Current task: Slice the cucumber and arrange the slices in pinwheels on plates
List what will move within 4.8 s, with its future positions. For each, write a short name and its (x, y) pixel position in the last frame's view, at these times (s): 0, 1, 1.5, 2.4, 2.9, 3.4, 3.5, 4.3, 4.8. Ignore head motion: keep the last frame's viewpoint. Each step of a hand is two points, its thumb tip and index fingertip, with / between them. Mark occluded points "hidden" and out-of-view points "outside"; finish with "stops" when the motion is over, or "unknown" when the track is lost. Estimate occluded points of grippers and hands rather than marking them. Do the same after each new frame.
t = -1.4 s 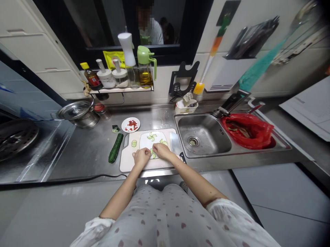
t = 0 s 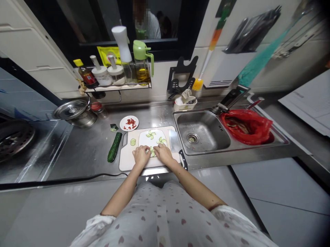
thin cucumber slice: (133, 141) (133, 141) (132, 141) (140, 143) stops
left hand: (149, 150)/(149, 150) (149, 148)/(148, 149) (133, 143)/(129, 143) (141, 143)/(140, 142) (143, 140)/(142, 143) (144, 143)/(141, 137) (144, 143)/(140, 136) (142, 143)/(141, 137) (140, 143)/(142, 138)
right hand: (155, 151)/(154, 150) (155, 150)/(155, 147) (161, 148)/(159, 147) (150, 143)/(148, 140) (147, 142)/(146, 143) (146, 143)/(145, 144) stops

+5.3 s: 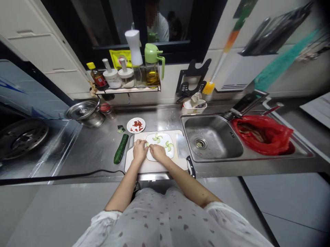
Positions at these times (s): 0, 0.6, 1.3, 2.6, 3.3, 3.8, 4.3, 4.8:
thin cucumber slice: (139, 145) (139, 145) (139, 145) (139, 145) (139, 143) (141, 144) (147, 147) (151, 150)
right hand: (151, 148)/(150, 148) (151, 150)/(152, 150) (152, 150)/(152, 149) (175, 150)/(173, 149) (173, 153)/(171, 153) (169, 152)/(167, 152) (155, 148)/(152, 145) (154, 148)/(153, 150)

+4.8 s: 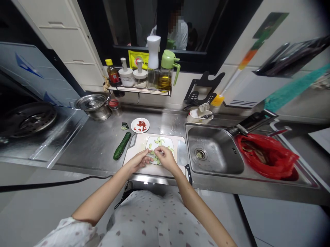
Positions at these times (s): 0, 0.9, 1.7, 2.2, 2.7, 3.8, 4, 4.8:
left hand: (150, 148)/(152, 152) (151, 152)/(151, 147) (152, 154)/(151, 148) (151, 153)/(148, 151) (148, 150)/(147, 147) (147, 147)/(146, 146) (146, 148)/(146, 146) (148, 146)/(146, 141)

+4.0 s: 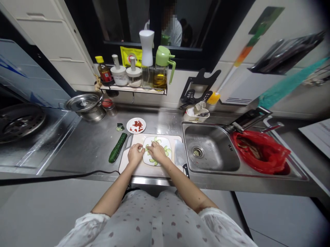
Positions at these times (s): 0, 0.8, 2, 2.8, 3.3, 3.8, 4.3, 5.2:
left hand: (143, 149)/(142, 147) (145, 147)/(143, 142) (146, 147)/(143, 142) (146, 148)/(146, 147) (146, 148)/(147, 147) (146, 147)/(147, 146) (147, 147)/(147, 146) (134, 134)/(134, 132)
right hand: (149, 150)/(147, 149) (150, 149)/(150, 148) (150, 150)/(147, 146) (149, 151)/(148, 150) (149, 152)/(149, 151) (151, 151)/(150, 150) (149, 152)/(149, 153) (171, 156)/(168, 156)

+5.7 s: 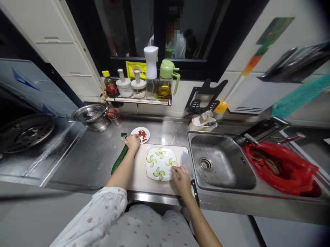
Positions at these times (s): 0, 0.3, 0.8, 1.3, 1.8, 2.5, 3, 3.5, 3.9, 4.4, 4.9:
small red chili piece: hidden hidden (143, 135) (147, 137) (156, 143) (160, 146) (159, 150) (160, 151) stops
left hand: (138, 138)/(139, 136) (142, 136)/(142, 136) (142, 136)/(143, 136) (148, 136)/(146, 136) (156, 142)/(154, 140) (161, 148)/(159, 144) (157, 151)/(158, 149) (159, 152)/(159, 150) (160, 152)/(159, 150) (159, 152)/(160, 150) (156, 150)/(158, 149)
right hand: (174, 169)/(171, 168) (174, 168)/(171, 167) (175, 169)/(172, 168) (172, 162)/(169, 162) (162, 143)/(160, 144) (161, 147)/(161, 147) (163, 152)/(163, 153) (162, 152)/(162, 153) (163, 152)/(162, 153) (163, 152)/(162, 152) (166, 151)/(166, 151)

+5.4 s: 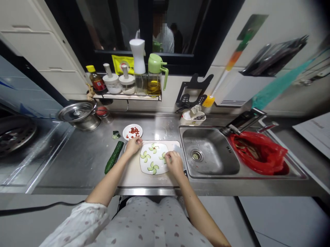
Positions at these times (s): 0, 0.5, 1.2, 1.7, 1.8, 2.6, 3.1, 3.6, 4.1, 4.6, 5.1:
small red chili piece: hidden hidden (131, 135) (130, 134) (130, 134) (147, 140) (156, 145) (156, 146) (159, 151) (161, 155) (163, 155)
left hand: (141, 144)/(141, 142) (124, 137)/(124, 136) (130, 136)/(131, 136) (133, 134)/(131, 133) (133, 134)/(130, 133) (148, 142)/(147, 139) (156, 150)/(156, 146) (157, 150)/(156, 146) (159, 154)/(159, 151) (161, 156)/(162, 155) (162, 156)/(163, 156)
right hand: (166, 155)/(165, 157) (164, 161)/(162, 162) (163, 159)/(161, 160) (163, 159)/(161, 160) (163, 160)/(161, 160) (161, 152)/(160, 153) (158, 147)/(157, 148) (157, 147)/(156, 149) (167, 151)/(166, 153) (166, 156)/(166, 158) (165, 156)/(165, 157)

